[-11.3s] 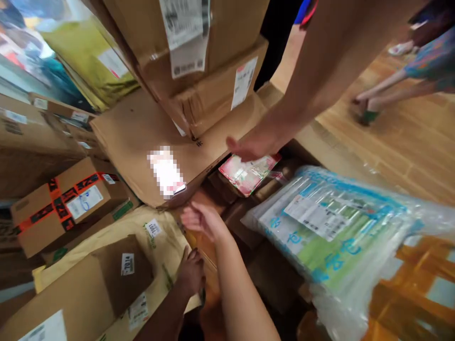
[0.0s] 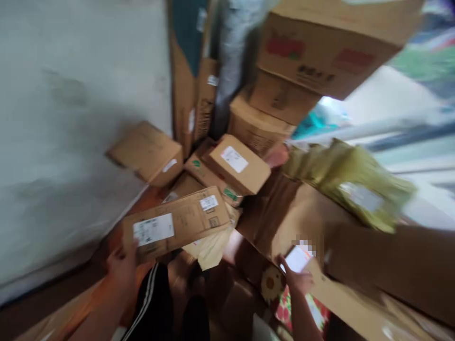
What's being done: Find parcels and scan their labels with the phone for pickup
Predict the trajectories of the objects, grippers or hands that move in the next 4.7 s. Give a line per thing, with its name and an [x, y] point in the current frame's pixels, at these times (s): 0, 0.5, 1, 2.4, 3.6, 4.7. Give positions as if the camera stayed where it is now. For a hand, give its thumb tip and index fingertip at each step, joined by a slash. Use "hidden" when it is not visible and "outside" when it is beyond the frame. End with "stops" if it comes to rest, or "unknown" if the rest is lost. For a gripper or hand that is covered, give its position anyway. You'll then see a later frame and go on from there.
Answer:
smartphone: [297, 260] [258, 256] [166, 288] [168, 261] stops
large cardboard box labeled 7017: hidden [181, 227] [175, 227] stops
right hand: [276, 252]/[290, 261] [249, 260]/[238, 253] [179, 302]/[168, 277] [155, 286]/[178, 240] [157, 283]/[178, 239] [156, 282]/[173, 240]

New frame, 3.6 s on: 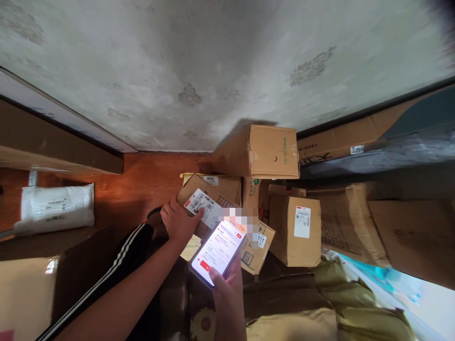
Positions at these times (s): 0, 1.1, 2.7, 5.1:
smartphone: [219, 251] [217, 249] [209, 242] hidden
right hand: [210, 266]/[228, 239] [208, 263]/[226, 235] [209, 275]/[216, 230] unknown

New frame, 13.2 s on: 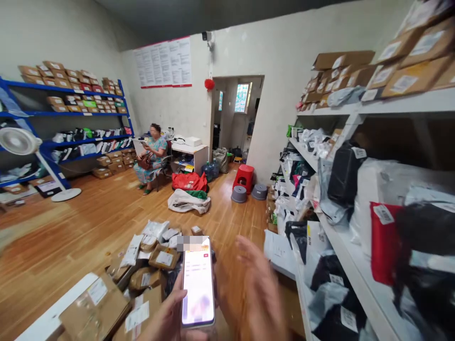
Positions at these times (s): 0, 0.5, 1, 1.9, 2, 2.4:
smartphone: [198, 284] [182, 222] [175, 251] outside outside outside
left hand: [186, 287]/[188, 268] [175, 228]/[174, 220] unknown

